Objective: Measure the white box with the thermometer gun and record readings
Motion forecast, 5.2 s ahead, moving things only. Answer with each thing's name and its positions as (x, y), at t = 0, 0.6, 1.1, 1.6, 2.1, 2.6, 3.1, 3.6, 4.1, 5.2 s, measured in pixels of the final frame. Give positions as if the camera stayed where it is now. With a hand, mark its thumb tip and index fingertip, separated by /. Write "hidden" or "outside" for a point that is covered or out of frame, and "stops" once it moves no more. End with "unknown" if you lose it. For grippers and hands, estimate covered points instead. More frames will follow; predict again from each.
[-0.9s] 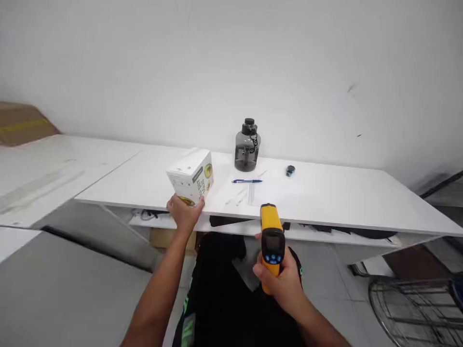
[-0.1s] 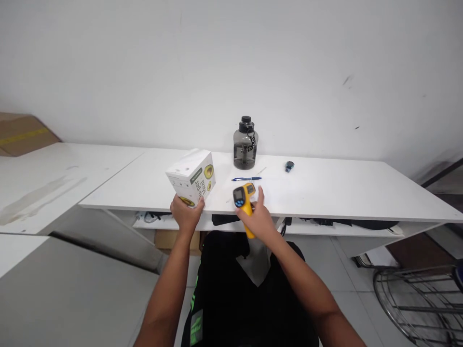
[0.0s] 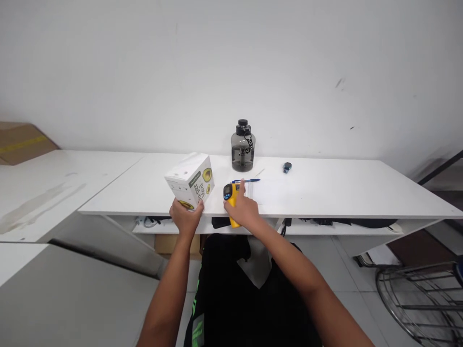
yellow thermometer gun: (231, 200) (219, 200) stops
blue pen: (247, 180) (236, 182) (274, 186) (267, 186) (265, 185) (264, 184) (263, 182) (264, 181) (263, 179) (253, 182)
right hand: (228, 202)/(243, 182) (237, 177)/(241, 172) (256, 179)/(258, 186) (253, 191)/(255, 200) (253, 193)/(255, 200) (253, 192)/(255, 201) (253, 191)/(255, 200) (254, 191)/(256, 199) (255, 190)/(256, 198) (259, 188)/(258, 180)

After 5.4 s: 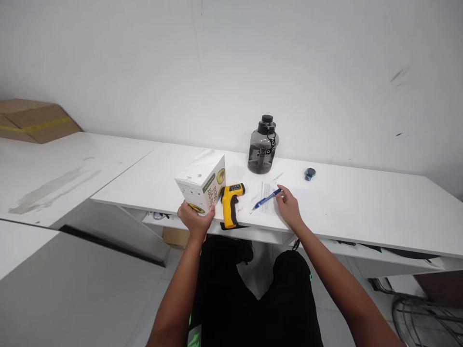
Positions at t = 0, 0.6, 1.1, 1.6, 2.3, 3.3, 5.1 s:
white avocado-print box: (202, 181) (202, 181) (208, 182) (206, 183) (227, 232) (241, 248) (205, 193)
yellow thermometer gun: (230, 203) (230, 203) (230, 203) (234, 198) (280, 254) (285, 268) (279, 251)
blue pen: (267, 199) (262, 193) (275, 217) stops
left hand: (211, 206)/(190, 198) (212, 206)/(190, 198) (214, 206)/(192, 197) (213, 205)/(191, 198) (208, 256)/(202, 234) (221, 280)/(211, 247) (217, 220)/(192, 213)
right hand: (279, 196)/(277, 186) (277, 193)/(283, 184) (255, 191)/(257, 187) (226, 204)/(234, 202) (280, 276)/(287, 226) (288, 293)/(295, 239) (270, 277)/(286, 231)

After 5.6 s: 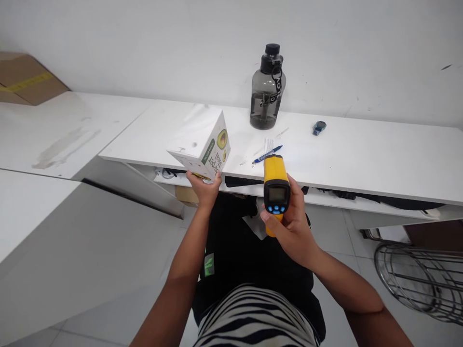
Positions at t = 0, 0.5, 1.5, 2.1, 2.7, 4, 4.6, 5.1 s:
yellow thermometer gun: (276, 190) (273, 193) (235, 144) stops
blue pen: (268, 154) (268, 154) (268, 154) (294, 141) (292, 154) stops
right hand: (264, 211)/(285, 173) (264, 213)/(281, 176) (248, 146)/(242, 137) (278, 143)/(279, 143) (274, 148)/(272, 160) (271, 155)/(272, 165) stops

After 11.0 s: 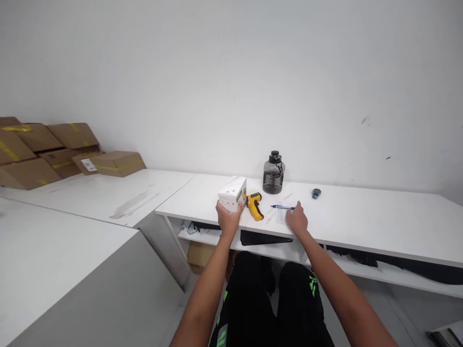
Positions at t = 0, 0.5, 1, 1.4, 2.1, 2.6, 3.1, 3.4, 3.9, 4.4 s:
white avocado-print box: (233, 194) (230, 196) (236, 202) (237, 203) (238, 203) (238, 201) (237, 201) (238, 201) (243, 199) (223, 196)
yellow thermometer gun: (254, 205) (253, 204) (259, 210) (255, 212) (255, 212) (254, 212) (257, 213) (267, 221) (278, 225) (255, 209)
left hand: (241, 204)/(220, 198) (236, 205)/(219, 199) (235, 206)/(225, 199) (235, 206)/(225, 199) (235, 207)/(226, 198) (235, 207)/(226, 198) (235, 206)/(226, 197) (236, 206)/(226, 198) (240, 205)/(228, 195) (230, 201)/(212, 196)
right hand: (291, 208)/(300, 201) (249, 209)/(254, 203) (258, 218)/(257, 212) (258, 220)/(254, 211) (259, 221)/(255, 213) (259, 221)/(256, 213) (253, 220)/(254, 210) (260, 226)/(258, 227) (267, 237)/(266, 223) (251, 215)/(256, 205)

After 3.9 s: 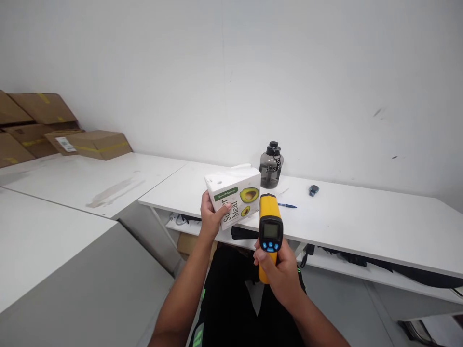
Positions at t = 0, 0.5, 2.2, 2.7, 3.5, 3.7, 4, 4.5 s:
white avocado-print box: (234, 196) (213, 189) stops
yellow thermometer gun: (270, 231) (248, 205) (242, 202) stops
blue pen: (287, 205) (287, 205) (301, 207) (295, 202) stops
left hand: (229, 203)/(217, 190) (220, 196)/(200, 189) (282, 231)/(279, 219) stops
right hand: (256, 246)/(256, 228) (243, 212)/(249, 200) (284, 200)/(283, 206) (281, 202)/(287, 211) stops

